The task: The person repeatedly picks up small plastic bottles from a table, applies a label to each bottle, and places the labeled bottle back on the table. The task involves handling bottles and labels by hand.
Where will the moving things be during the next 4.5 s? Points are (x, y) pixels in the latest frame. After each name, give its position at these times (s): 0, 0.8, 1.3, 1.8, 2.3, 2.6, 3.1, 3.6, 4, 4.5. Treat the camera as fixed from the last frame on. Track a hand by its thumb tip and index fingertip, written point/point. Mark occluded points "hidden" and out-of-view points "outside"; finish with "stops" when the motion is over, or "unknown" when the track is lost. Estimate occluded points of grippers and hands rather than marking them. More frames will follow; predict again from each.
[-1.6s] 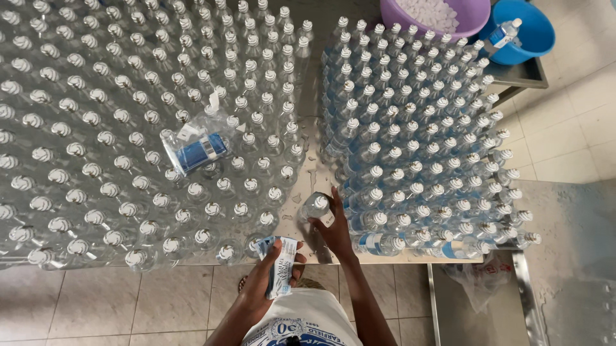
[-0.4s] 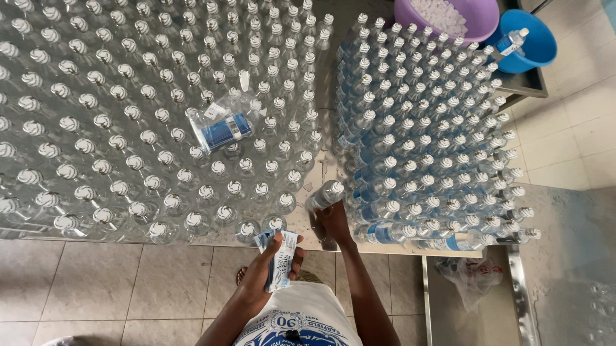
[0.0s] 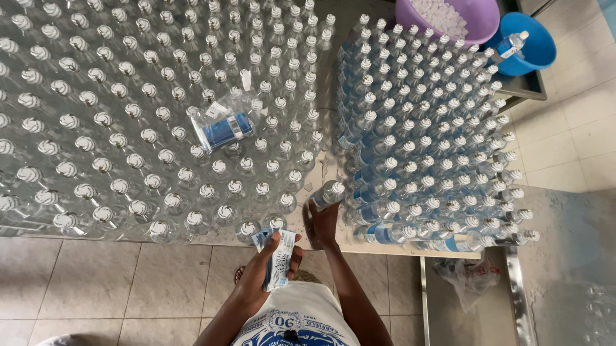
stack of blue and white labels: (279, 259) (285, 253) (285, 254) (278, 248) (286, 258) (281, 267) (285, 275) (289, 252) (293, 244) (290, 246)
clear plastic bottle with white cap: (327, 195) (353, 146) stops
clear plastic bottle with white cap: (322, 46) (322, 46) (322, 46) (335, 83) (333, 192) (319, 206) stops
blue and white label sleeve: (321, 200) (343, 159) stops
blue and white label sleeve: hidden hidden hidden hidden hidden hidden (293, 269) (309, 233) (324, 205) (317, 204)
left hand: (275, 236)/(300, 238) (282, 230)/(306, 234) (275, 237)/(300, 236) (271, 238)/(296, 236) (285, 235)/(310, 242) (281, 244)/(307, 251) (294, 254)/(307, 265) (290, 232)/(312, 243) (291, 224)/(310, 229) (289, 224)/(306, 230)
right hand: (311, 201)/(331, 191) (346, 156)/(366, 135) (325, 75)/(342, 50) (326, 93)/(345, 72) (320, 201)/(338, 183) (317, 221)/(336, 200) (297, 260)/(302, 247) (330, 218)/(327, 208) (337, 197)/(332, 190) (331, 218)/(335, 198)

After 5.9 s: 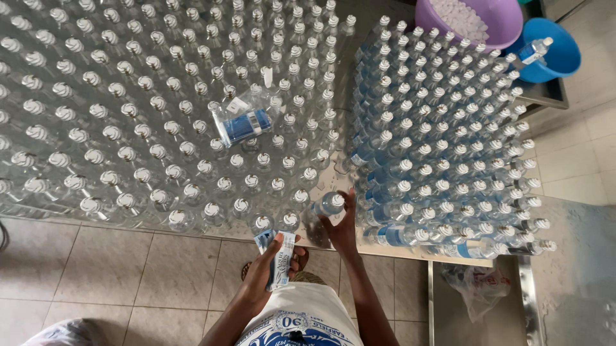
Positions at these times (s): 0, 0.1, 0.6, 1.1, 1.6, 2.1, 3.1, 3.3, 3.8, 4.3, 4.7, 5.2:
stack of blue and white labels: (280, 259) (282, 258) (284, 253) (296, 249) (297, 236) (288, 259) (318, 263) (314, 253) (306, 250) (304, 257) (284, 266) (274, 271)
clear plastic bottle with white cap: (328, 206) (329, 202) (360, 168) (363, 168) (366, 168) stops
clear plastic bottle with white cap: (346, 31) (346, 31) (346, 31) (346, 31) (358, 75) (339, 202) (335, 208) (335, 208) (335, 208) (331, 206) (325, 205) (323, 204)
blue and white label sleeve: (322, 209) (323, 206) (351, 175) (354, 176) stops
blue and white label sleeve: hidden hidden hidden hidden hidden hidden (334, 250) (343, 228) (330, 202) (326, 206) (319, 210) (317, 209)
left hand: (281, 237)/(297, 240) (283, 236)/(299, 239) (283, 232)/(302, 234) (292, 218)/(313, 226) (296, 224)/(319, 228) (290, 236)/(315, 248) (324, 239)/(341, 249) (313, 234)/(331, 234) (303, 230)/(315, 227) (301, 237)/(312, 238) (282, 247)/(297, 245) (270, 254)/(288, 250)
right hand: (319, 215)/(344, 191) (321, 210)/(348, 189) (332, 176)/(354, 162) (349, 40)/(352, 17) (349, 79)/(360, 65) (336, 202)/(344, 195) (344, 237)/(342, 226) (350, 216)/(347, 206) (345, 199)/(342, 190) (327, 218)/(348, 183) (317, 219)/(335, 187) (315, 218)/(326, 199)

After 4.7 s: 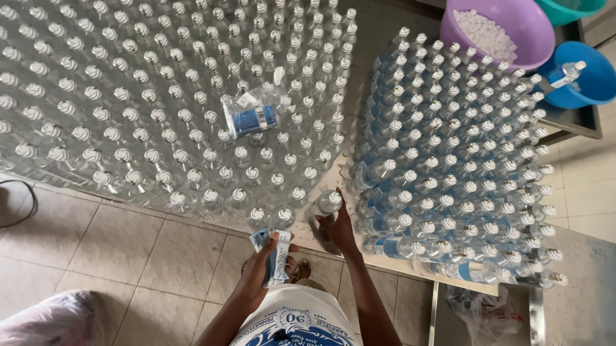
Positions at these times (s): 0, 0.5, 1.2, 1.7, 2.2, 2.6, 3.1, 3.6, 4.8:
stack of blue and white labels: (275, 256) (265, 260) (272, 256) (265, 260) (278, 256) (292, 260) (298, 265) (292, 253) (297, 245)
clear plastic bottle with white cap: (325, 205) (326, 205) (363, 192) (369, 193) stops
clear plastic bottle with white cap: (331, 148) (331, 148) (331, 148) (336, 147) (340, 189) (329, 211) stops
blue and white label sleeve: (320, 210) (319, 208) (354, 195) hidden hidden hidden hidden hidden hidden
blue and white label sleeve: hidden hidden hidden hidden hidden hidden (307, 263) (318, 229) (342, 198)
left hand: (275, 237)/(291, 238) (263, 242)/(282, 241) (272, 237)/(288, 239) (266, 240)/(285, 243) (281, 237)/(302, 242) (300, 239)/(318, 253) (307, 247)/(324, 259) (300, 232)/(320, 241) (298, 224)/(318, 232)
right hand: (317, 217)/(338, 188) (315, 217)/(329, 200) (357, 193)/(378, 169) (327, 157)/(344, 136) (327, 199)/(354, 183) (331, 236)/(337, 225) (314, 253)/(317, 240) (337, 216)/(334, 209) (358, 201)/(360, 194)

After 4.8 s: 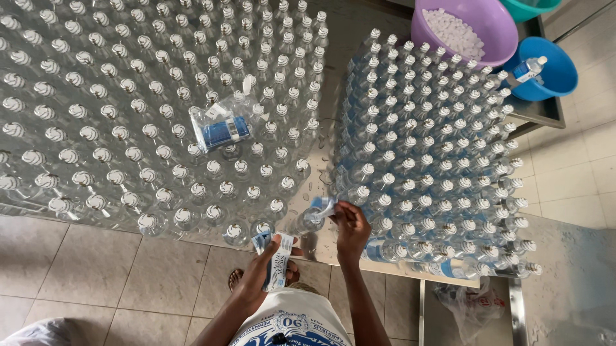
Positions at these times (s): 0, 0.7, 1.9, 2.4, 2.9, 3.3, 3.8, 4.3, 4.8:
stack of blue and white labels: (277, 260) (274, 264) (260, 275) (239, 285) (228, 290) (231, 290) (237, 287) (246, 281) (253, 279)
clear plastic bottle with white cap: (311, 219) (311, 219) (307, 221) (311, 220) (310, 220) (311, 219) (316, 223) (350, 219) (350, 219)
blue and white label sleeve: (321, 207) (313, 218) (301, 227) (302, 225) (300, 225) (302, 225) (303, 229) (314, 227) (325, 224)
left hand: (276, 240)/(298, 245) (273, 243)/(296, 252) (261, 254)/(279, 257) (242, 263)/(260, 267) (232, 268)/(248, 270) (233, 268)/(250, 271) (240, 265)/(258, 266) (248, 258)/(268, 262) (253, 256)/(275, 261)
right hand: (337, 209)/(339, 202) (330, 228)/(332, 217) (303, 233)/(321, 202) (298, 233)/(315, 214) (294, 237)/(315, 212) (297, 232)/(328, 204) (305, 226)/(341, 205) (322, 218)/(333, 201) (296, 194)/(314, 175)

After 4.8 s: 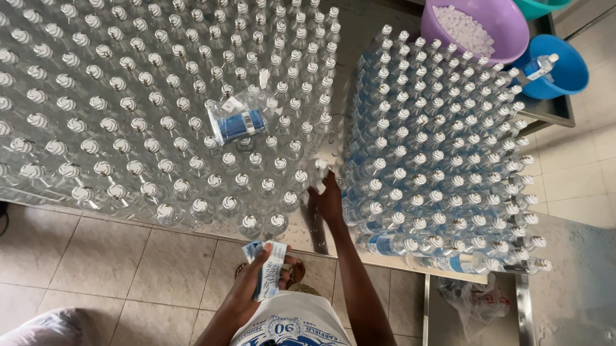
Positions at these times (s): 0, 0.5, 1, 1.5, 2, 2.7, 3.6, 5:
stack of blue and white labels: (269, 269) (295, 263) (297, 266) (287, 253) (285, 252) (275, 260) (242, 278) (250, 278)
clear plastic bottle with white cap: (318, 173) (319, 214) (319, 214) (319, 214) (319, 214) (319, 215) (317, 215) (368, 234)
blue and white label sleeve: hidden hidden (309, 261) (319, 223) (323, 212) (317, 217) (309, 219) (354, 235)
left hand: (269, 246)/(289, 252) (302, 246)/(319, 255) (306, 250)/(324, 252) (290, 236)/(311, 243) (289, 232)/(308, 242) (279, 239)/(295, 244) (247, 258)/(263, 260) (255, 258)/(268, 261)
right hand: (308, 188)/(325, 170) (324, 245)/(326, 237) (318, 251)/(321, 239) (336, 216)/(334, 207) (336, 213)/(337, 204) (312, 226)/(337, 196) (304, 227)/(320, 211) (301, 226)/(309, 209)

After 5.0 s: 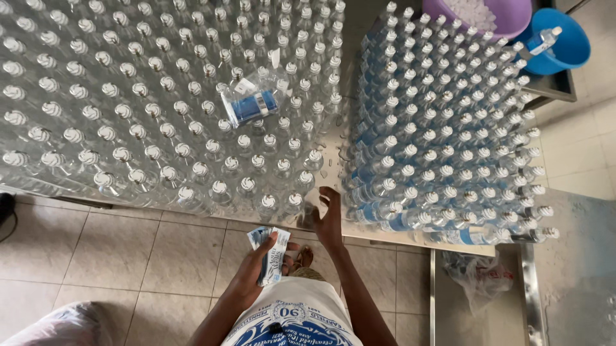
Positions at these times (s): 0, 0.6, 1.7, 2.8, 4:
stack of blue and white labels: (271, 255) (287, 249) (314, 244) (305, 235) (270, 251)
clear plastic bottle with white cap: (311, 163) (322, 168) (338, 191) (333, 194) (331, 194)
blue and white label sleeve: hidden hidden (328, 241) (335, 191) (323, 198)
left hand: (275, 235)/(287, 239) (292, 230)/(308, 235) (326, 227)/(340, 233) (305, 216)/(319, 221) (272, 232)/(290, 239)
right hand: (315, 205)/(322, 189) (314, 181)/(328, 160) (334, 229)/(336, 215) (342, 205)/(352, 185) (317, 205)/(330, 192)

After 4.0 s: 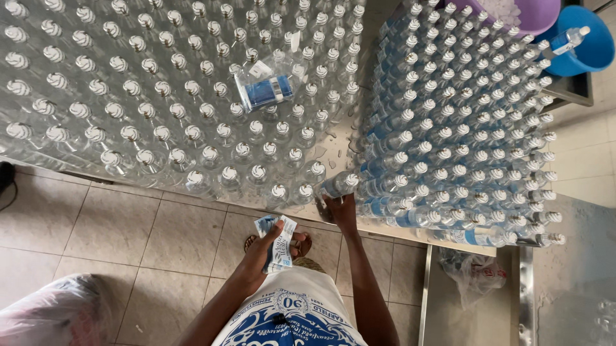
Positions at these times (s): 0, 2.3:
clear plastic bottle with white cap: (339, 185) (378, 14)
blue and white label sleeve: (331, 189) (373, 18)
right hand: (324, 196)/(338, 183) (377, 21)/(373, 5)

